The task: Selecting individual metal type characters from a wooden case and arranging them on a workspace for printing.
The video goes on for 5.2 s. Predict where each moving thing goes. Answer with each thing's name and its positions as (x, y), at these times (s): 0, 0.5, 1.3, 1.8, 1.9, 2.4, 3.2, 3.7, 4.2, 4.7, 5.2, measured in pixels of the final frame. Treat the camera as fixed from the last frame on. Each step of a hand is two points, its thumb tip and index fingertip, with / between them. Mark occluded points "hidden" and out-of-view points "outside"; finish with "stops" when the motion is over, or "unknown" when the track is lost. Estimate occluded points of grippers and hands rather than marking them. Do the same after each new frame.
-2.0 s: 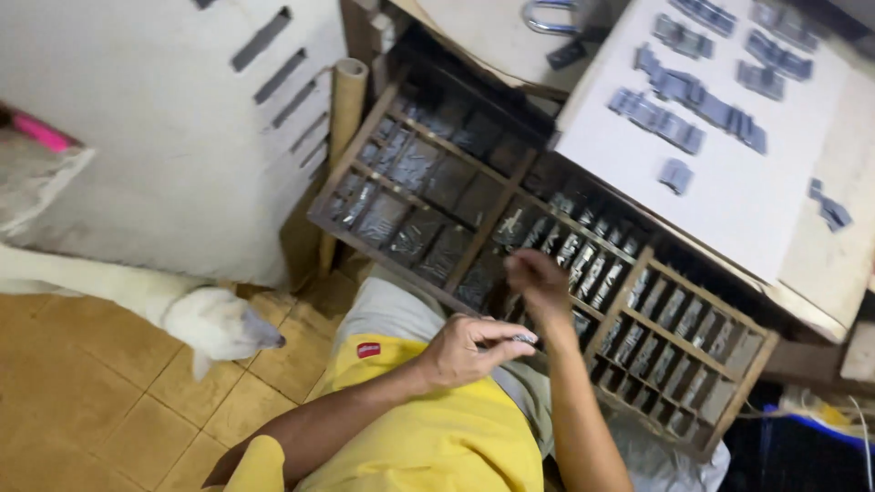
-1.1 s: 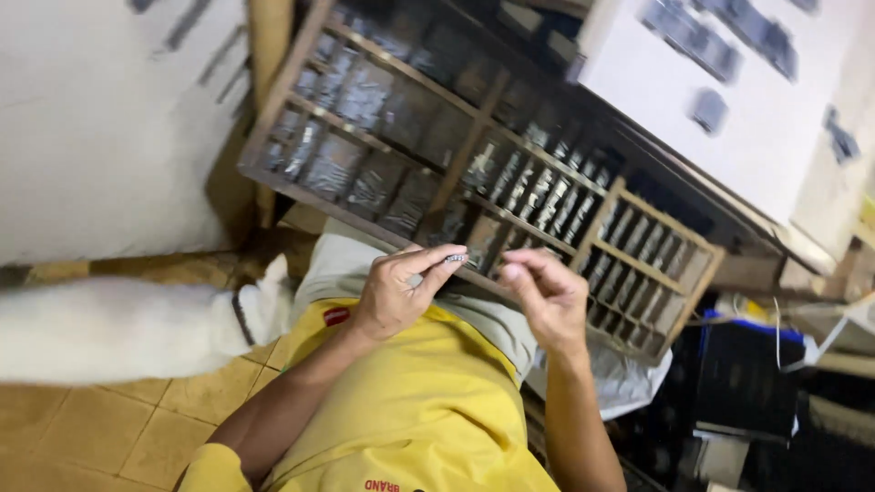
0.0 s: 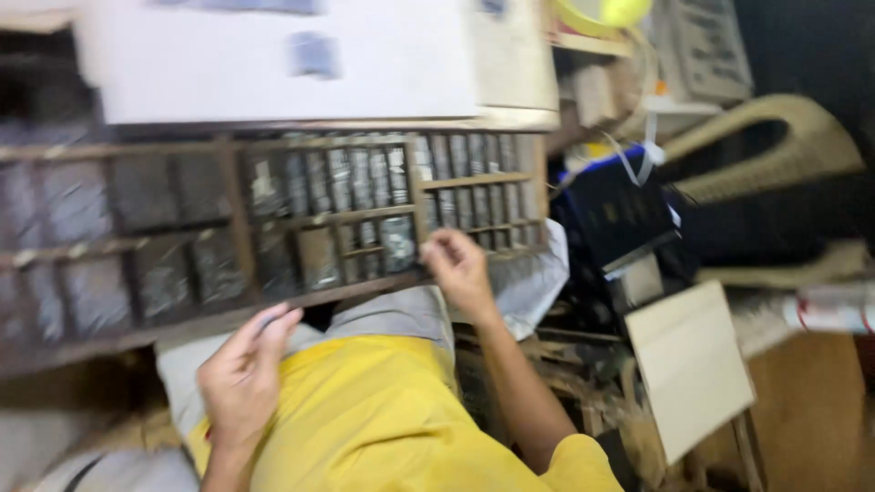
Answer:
small stack of metal type: (271, 321) (303, 312) (349, 300) (349, 305) (333, 303) (279, 310) (336, 314) (342, 312) (316, 319) (305, 309) (332, 316)
left hand: (282, 325)/(288, 309) (314, 319)/(317, 303) (351, 304)/(356, 285) (347, 308)/(354, 287) (338, 308)/(344, 287) (294, 309)/(296, 288) (333, 316)/(342, 297) (335, 317)/(344, 297) (326, 324)/(326, 303) (318, 316)/(321, 295) (335, 320)/(341, 297)
right hand: (430, 247)/(429, 245) (519, 201)/(521, 196) (356, 309)/(351, 291) (362, 299)/(360, 292) (381, 281)/(378, 274) (363, 269)/(364, 262) (357, 302)/(358, 274) (358, 305)/(356, 287) (502, 169)/(506, 161) (478, 181)/(477, 176) (374, 261)/(369, 252)

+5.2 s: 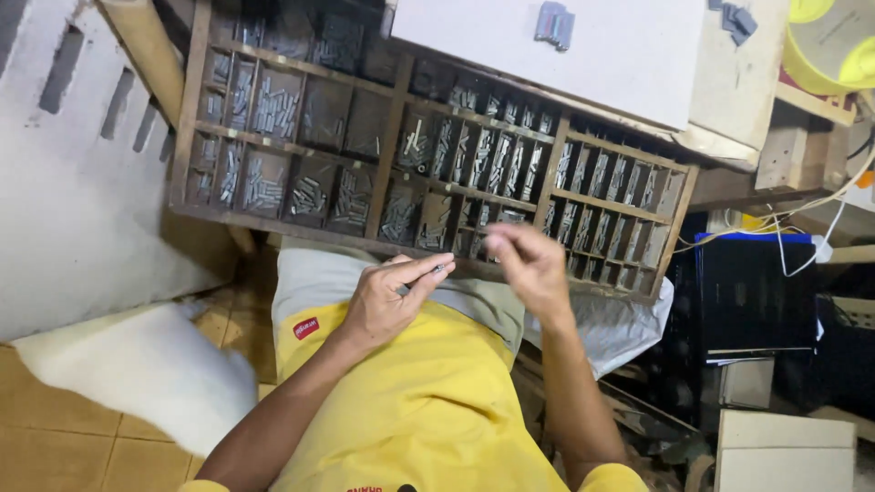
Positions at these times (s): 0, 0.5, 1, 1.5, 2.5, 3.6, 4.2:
left hand: (441, 273)/(454, 255) (432, 277)/(447, 259) (438, 280)/(453, 262) (440, 287)/(451, 270) (443, 287)/(458, 271) (443, 282)/(459, 268) (404, 258)/(409, 235)
right hand: (489, 237)/(487, 228) (439, 279)/(440, 263) (494, 266)/(492, 261) (656, 174)/(659, 159) (485, 269)/(485, 265) (471, 284)/(466, 272) (593, 251)/(594, 244)

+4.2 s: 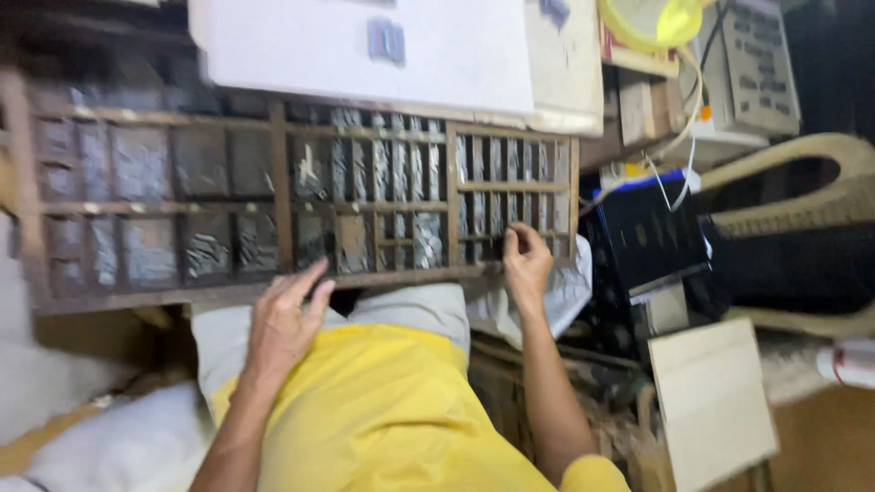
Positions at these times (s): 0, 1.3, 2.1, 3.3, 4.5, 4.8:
short block of metal type: (386, 40) (405, 104) (369, 311) (390, 309) (363, 326) (378, 307)
left hand: (330, 287)/(329, 263) (346, 249)/(325, 210) (371, 318)/(378, 295) (393, 317)/(400, 299) (364, 331)/(371, 312) (371, 313)/(381, 293)
right hand: (509, 231)/(509, 224) (401, 125)/(429, 134) (374, 304)/(381, 301) (398, 316)/(393, 307) (373, 333)/(367, 321) (384, 312)/(380, 301)

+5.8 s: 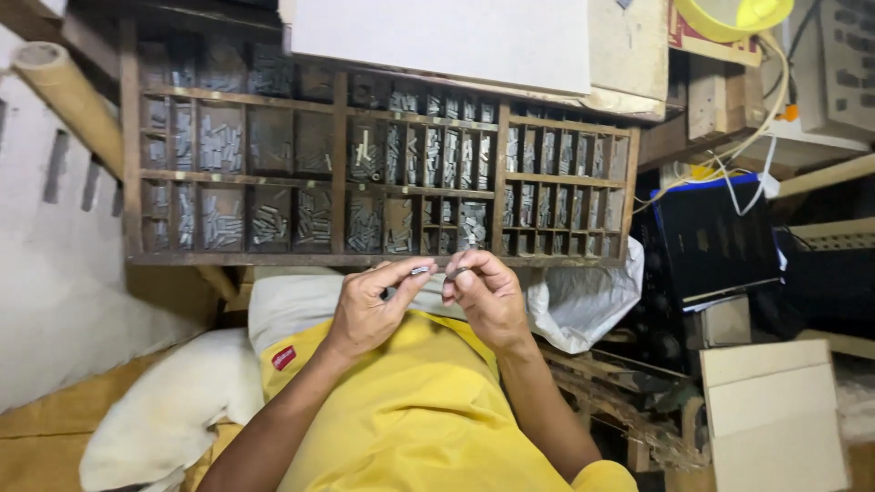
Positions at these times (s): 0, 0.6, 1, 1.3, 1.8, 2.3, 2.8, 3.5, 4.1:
left hand: (427, 276)/(436, 261) (425, 277)/(432, 266) (419, 278)/(424, 266) (423, 274)/(427, 261) (443, 281)/(446, 269) (431, 283)/(434, 265) (439, 272)/(449, 259) (434, 279)/(445, 262) (428, 281)/(431, 264)
right hand: (460, 273)/(460, 267) (480, 279)/(479, 272) (599, 178)/(596, 175) (624, 128)/(623, 129) (567, 219)/(592, 201) (568, 232)/(590, 217) (553, 219)/(557, 207) (439, 282)/(441, 271) (618, 184)/(618, 182)

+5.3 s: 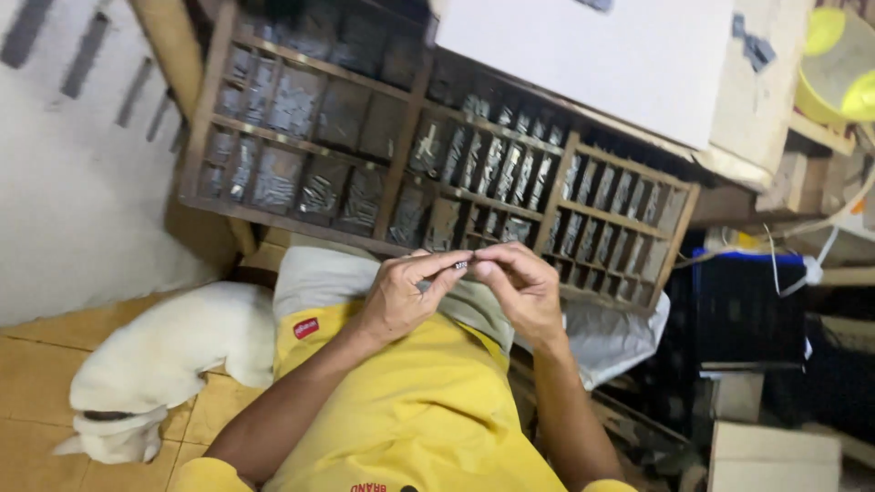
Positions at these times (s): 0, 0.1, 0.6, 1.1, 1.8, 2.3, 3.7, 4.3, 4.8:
short block of metal type: (459, 265) (466, 274) (465, 283) (451, 273) (447, 272) (460, 283) (481, 285) hidden hidden
left hand: (460, 270)/(471, 255) (463, 277)/(477, 263) (460, 285)/(478, 267) (457, 282)/(466, 269) (457, 284)/(463, 268) (467, 294)/(476, 280) (468, 290)/(486, 270) (266, 134)/(268, 116) (268, 156)/(255, 130)
right hand: (474, 264)/(475, 249) (466, 283)/(471, 261) (466, 286)/(470, 275) (584, 275)/(583, 270) (623, 295)/(659, 290) (612, 285)/(614, 277) (484, 285)/(484, 279) (523, 283)/(524, 275) (586, 183)/(583, 184)

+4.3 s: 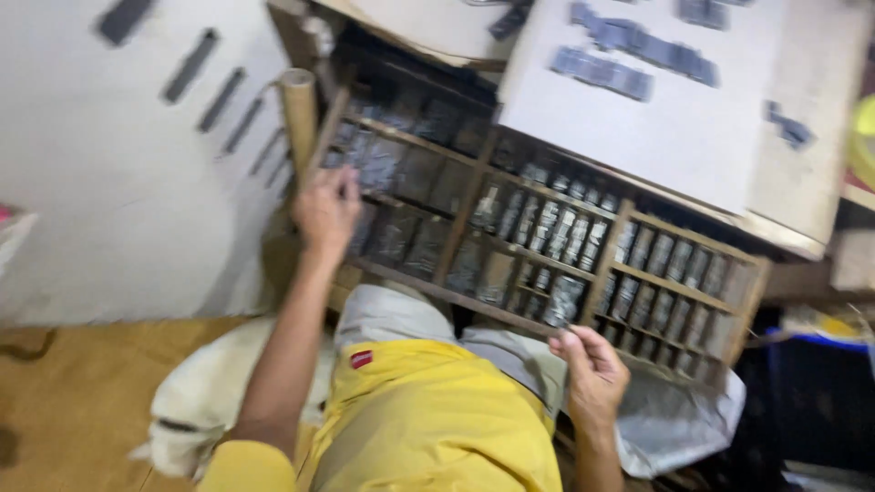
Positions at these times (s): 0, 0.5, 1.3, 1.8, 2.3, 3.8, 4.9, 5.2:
long row of metal type: (602, 74) (602, 74) (602, 74) (602, 74) (602, 74) (589, 81) (607, 125) (611, 128)
left hand: (350, 187)/(353, 173) (348, 205)/(341, 183) (347, 214)/(343, 187) (344, 215)/(341, 187) (345, 211)/(340, 182) (406, 149)/(410, 119) (563, 123)/(569, 101) (580, 123)/(599, 89)
right hand: (568, 337)/(569, 329) (635, 245)/(632, 247) (644, 315)/(678, 319) (651, 327)/(682, 331) (699, 291)/(702, 289) (652, 109)/(638, 95) (657, 141)/(649, 115) (749, 114)/(735, 82)

